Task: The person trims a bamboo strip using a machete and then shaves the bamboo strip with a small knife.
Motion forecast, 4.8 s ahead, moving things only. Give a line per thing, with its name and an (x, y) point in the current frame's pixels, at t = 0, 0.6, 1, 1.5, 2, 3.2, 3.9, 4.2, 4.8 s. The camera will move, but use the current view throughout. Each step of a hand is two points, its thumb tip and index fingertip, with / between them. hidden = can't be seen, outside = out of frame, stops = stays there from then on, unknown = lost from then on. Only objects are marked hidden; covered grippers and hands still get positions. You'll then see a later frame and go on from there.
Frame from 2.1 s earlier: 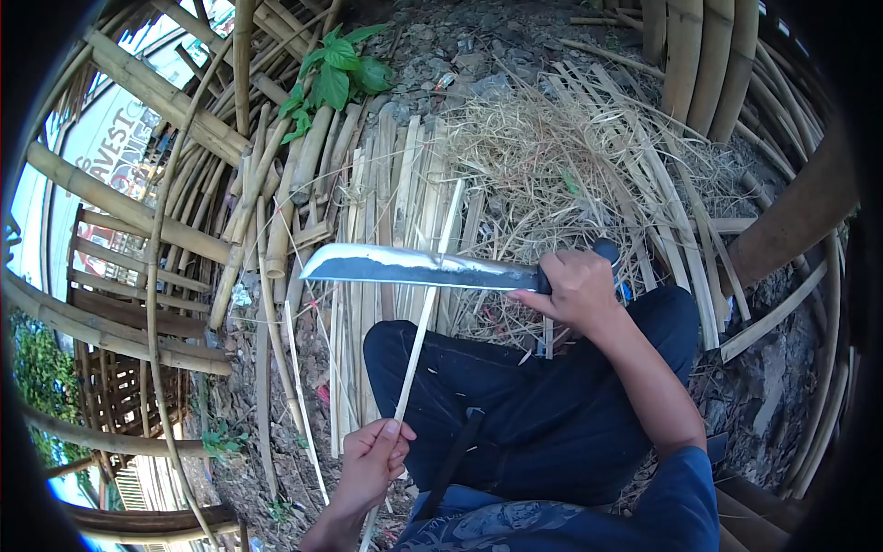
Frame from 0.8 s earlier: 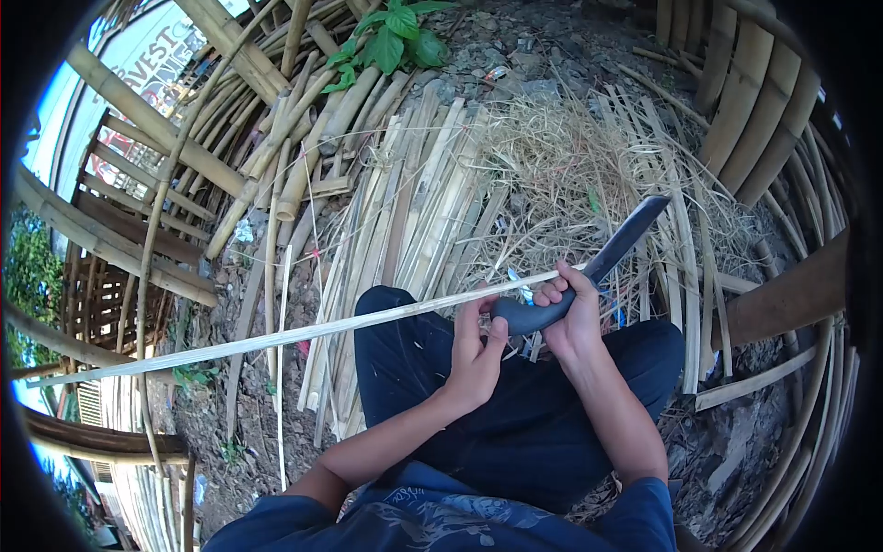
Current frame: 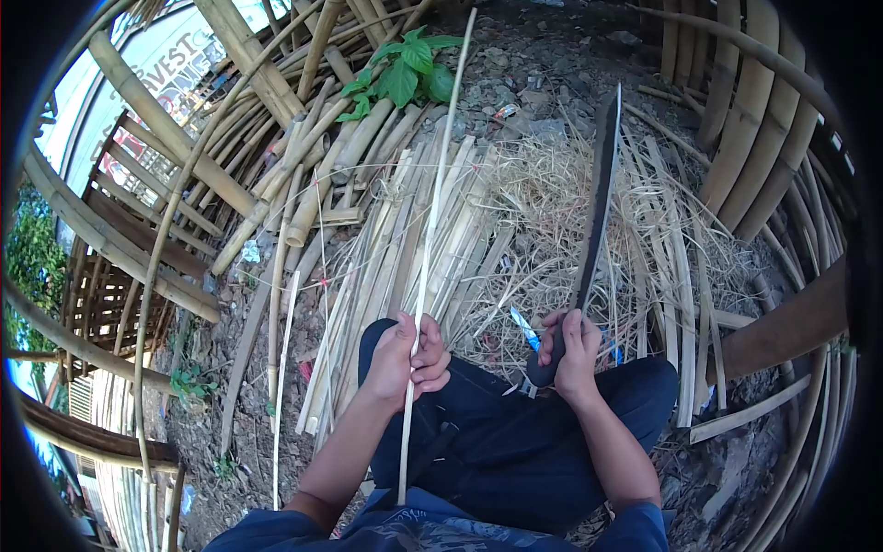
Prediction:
black-handled machete: (595, 248) (542, 253) (432, 303) (444, 342) (523, 264) (539, 227) (447, 345) (475, 298) (451, 359)
long thin bamboo strip: (428, 255) (536, 302) (499, 271) (496, 275) (467, 296) (500, 291) (506, 253) (491, 250) (481, 235)
left hand: (396, 307)/(431, 341) (479, 395)/(494, 410) (456, 363)/(471, 377) (446, 376)/(453, 394) (407, 404)/(414, 424) (416, 421)/(419, 449) (422, 391)/(423, 400) (416, 393)/(419, 406) (411, 401)/(417, 422)
right hand: (567, 309)/(548, 323) (507, 334)/(518, 344) (494, 357)/(513, 350) (484, 368)/(524, 354) (541, 298)/(574, 310) (565, 296)/(583, 312) (482, 372)/(526, 359) (509, 334)/(554, 334) (483, 373)/(525, 353)

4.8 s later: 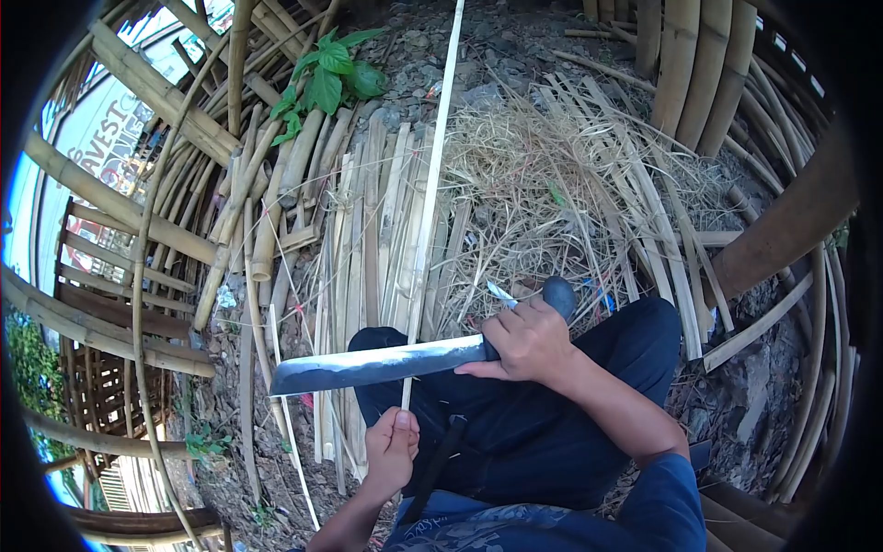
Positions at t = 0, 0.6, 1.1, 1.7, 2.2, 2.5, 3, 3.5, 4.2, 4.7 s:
black-handled machete: (428, 357) (424, 344) (437, 291) (420, 362) (411, 366) (412, 370) (428, 302) (419, 336) (414, 337) (430, 300)
long thin bamboo strip: (428, 221) (411, 224) (426, 254) (450, 240) (438, 230) (443, 232) (432, 255) (445, 239) (439, 257) (417, 273)
left hand: (403, 409)/(415, 428) (398, 413)/(410, 435) (401, 426)/(413, 447) (394, 441)/(403, 461) (391, 426)/(399, 440) (398, 426)/(405, 442) (393, 437)/(400, 450) (396, 440)/(404, 454) (385, 458)/(394, 475) (371, 481)/(381, 493)
right hand: (465, 363)/(504, 331) (465, 355)/(510, 328) (474, 327)/(517, 310) (463, 375)/(503, 344) (450, 375)/(493, 352) (449, 381)/(489, 353) (465, 326)/(509, 314) (458, 355)/(502, 332) (457, 354)/(499, 327) (469, 322)/(510, 301)

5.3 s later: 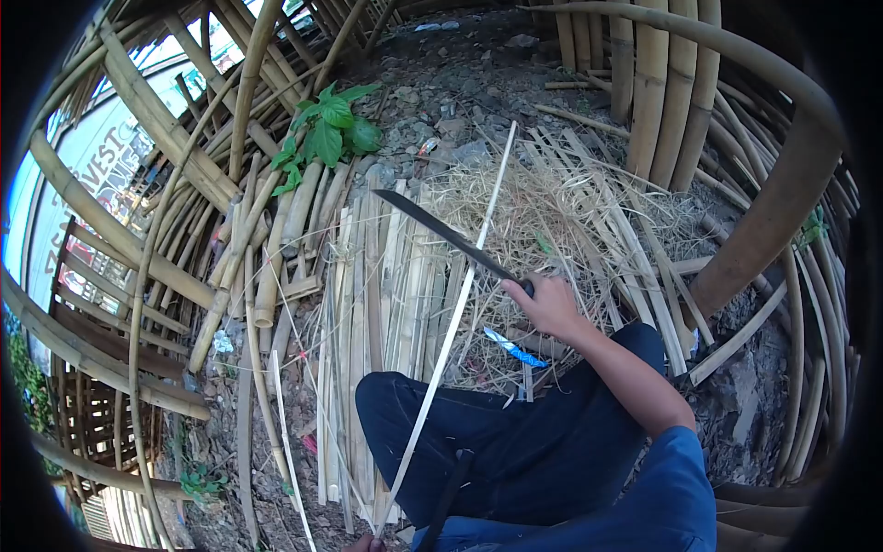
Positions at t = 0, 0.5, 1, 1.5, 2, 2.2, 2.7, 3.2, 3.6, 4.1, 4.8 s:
black-handled machete: (472, 251) (498, 258) (590, 223) (595, 247) stops
long thin bamboo strip: (453, 328) (465, 348) (414, 353) (405, 306) (411, 343) (420, 338) (475, 317) (466, 330) (465, 332) (470, 334) (480, 335)
small blue-handled knife: (513, 348) (513, 348) (513, 348) (511, 336) (446, 344) (469, 326) (460, 351) (458, 395) (460, 391) (473, 362) (492, 353)
left hand: (378, 544)/(373, 526) (382, 546)/(383, 542) outside (402, 464)/(415, 480) (414, 411)/(431, 429) (422, 407)/(436, 425) (462, 411)/(477, 431) (457, 413)/(470, 431) (458, 413)/(472, 431) (463, 423)/(475, 445) (465, 432)/(476, 455)
right hand: (506, 281)/(532, 292) (519, 280)/(548, 283) (591, 236)/(604, 253) (513, 352)/(518, 354) (529, 326)/(540, 324) (565, 309)/(566, 307) (482, 370)/(493, 360) (460, 417)/(489, 402) (463, 414)/(494, 395) (475, 389)/(504, 377) (485, 378)/(514, 358)

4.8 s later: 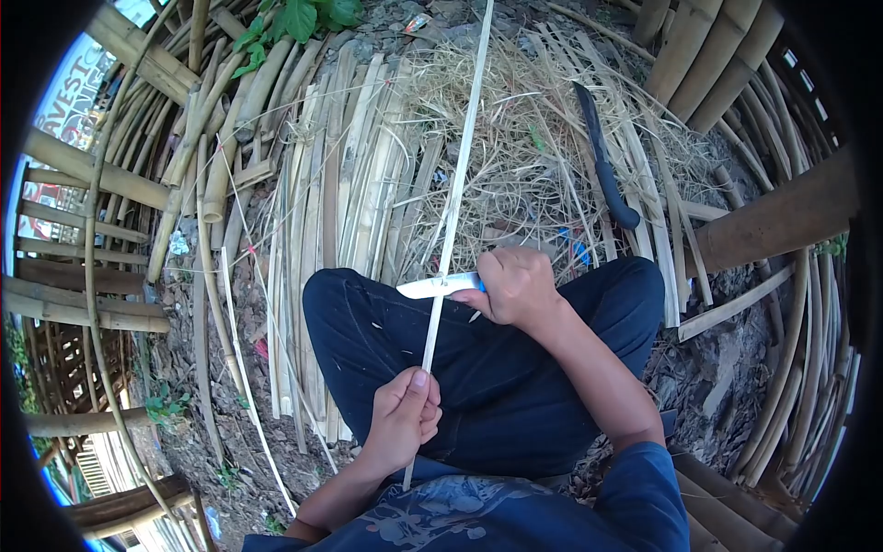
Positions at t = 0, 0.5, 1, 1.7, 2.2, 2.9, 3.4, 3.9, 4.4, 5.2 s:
long thin bamboo strip: (450, 237) (448, 240) (450, 240) (422, 217) (443, 224) (449, 232) (452, 234) (454, 230) (466, 228) (469, 238)
small blue-handled knife: (466, 283) (464, 284) (474, 258) (432, 306) (437, 330) (433, 335) (432, 339) (426, 347) (430, 345) (460, 295)
left hand: (420, 369)/(432, 400) (415, 377)/(427, 408) (415, 389)/(427, 419) (414, 337)/(432, 348) (418, 339)/(435, 343) (416, 356)/(436, 360) (413, 358)/(431, 364) (412, 370)/(429, 379) (412, 363)/(429, 377) (404, 387)/(419, 402)
right hand: (452, 297)/(492, 274) (449, 299)/(487, 273) (474, 252)/(507, 248) (433, 319)/(460, 302) (437, 338)/(447, 348) (436, 337)/(451, 359) (435, 347)/(451, 363) (430, 347)/(447, 366) (433, 351)/(450, 365) (463, 294)/(472, 315)

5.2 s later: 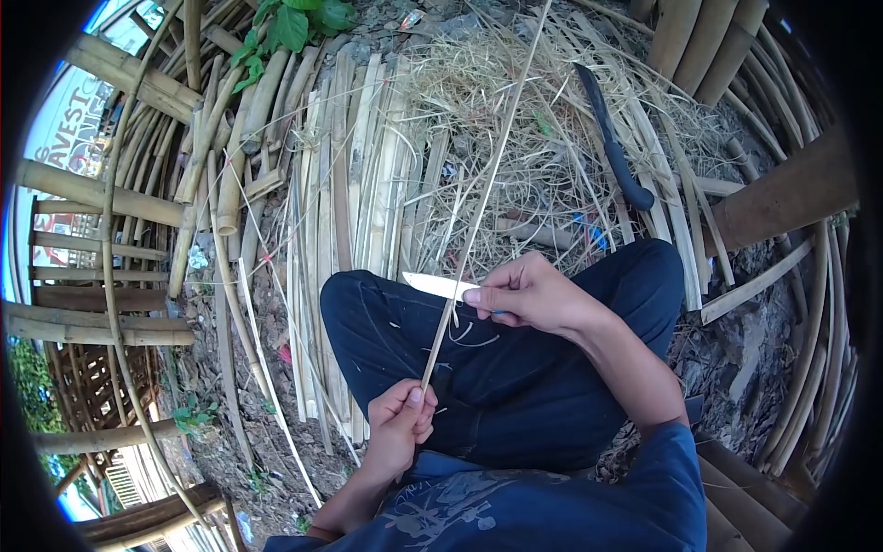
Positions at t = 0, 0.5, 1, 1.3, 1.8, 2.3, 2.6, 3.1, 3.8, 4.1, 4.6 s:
long thin bamboo strip: (475, 232) (475, 235) (437, 236) (455, 231) (460, 235) (461, 238) (460, 238) (461, 237) (468, 234) (463, 235) (488, 207)
small blue-handled knife: (466, 291) (568, 172) (472, 271) (444, 329) (468, 281) (453, 322) (456, 311) (469, 287) (492, 245) (541, 170) (490, 252)
left hand: (417, 386)/(434, 401) (401, 416)/(416, 431) (412, 358)/(430, 373) (424, 348)/(444, 364) (431, 353)/(449, 370) (430, 357)/(447, 374) (431, 356)/(448, 372) (430, 360)/(447, 378) (421, 393)/(438, 410) (409, 420)/(426, 436) (419, 403)/(432, 411)
right hand: (470, 290)/(482, 310) (558, 178)/(560, 205) (465, 284)/(483, 290) (434, 343)/(473, 327) (454, 300)/(491, 291) (446, 334)/(482, 317) (447, 326)/(485, 308) (464, 295)/(497, 278) (486, 250)/(520, 246) (542, 180)/(552, 203) (487, 262)/(510, 262)

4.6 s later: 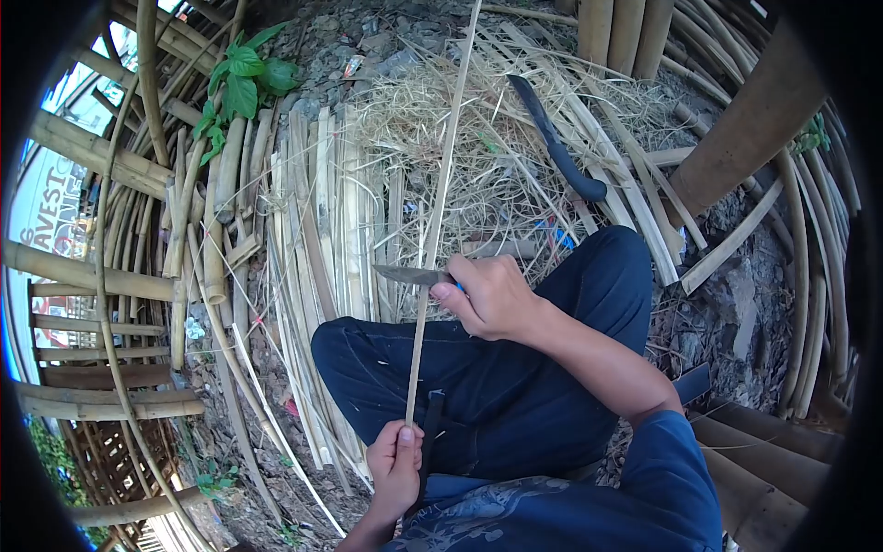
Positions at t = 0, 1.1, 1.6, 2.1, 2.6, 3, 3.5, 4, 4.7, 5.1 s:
long thin bamboo strip: (435, 237) (465, 218) (449, 188) (441, 192) (438, 205) (437, 202) (446, 214) (430, 253) (414, 230) (416, 238)
small blue-handled knife: (439, 279) (475, 262) (424, 322) (425, 332) (469, 240) (438, 285) (471, 219) (484, 144) (407, 325) (433, 273)
left hand: (407, 427)/(420, 433) (419, 429)/(430, 428) (421, 340)/(423, 331) (420, 361)/(424, 354) (413, 382)/(418, 366) (412, 394)/(415, 378) (406, 422)/(412, 408) (385, 478)/(390, 460) (387, 432)/(399, 420) (382, 448)/(393, 438)
right hand: (436, 288)/(460, 284) (444, 263)/(447, 276) (421, 329)/(449, 316) (419, 348)/(461, 316) (457, 256)/(487, 252) (436, 294)/(469, 278) (465, 229)/(498, 227) (481, 147)/(497, 166) (403, 335)/(438, 310) (428, 283)/(464, 266)

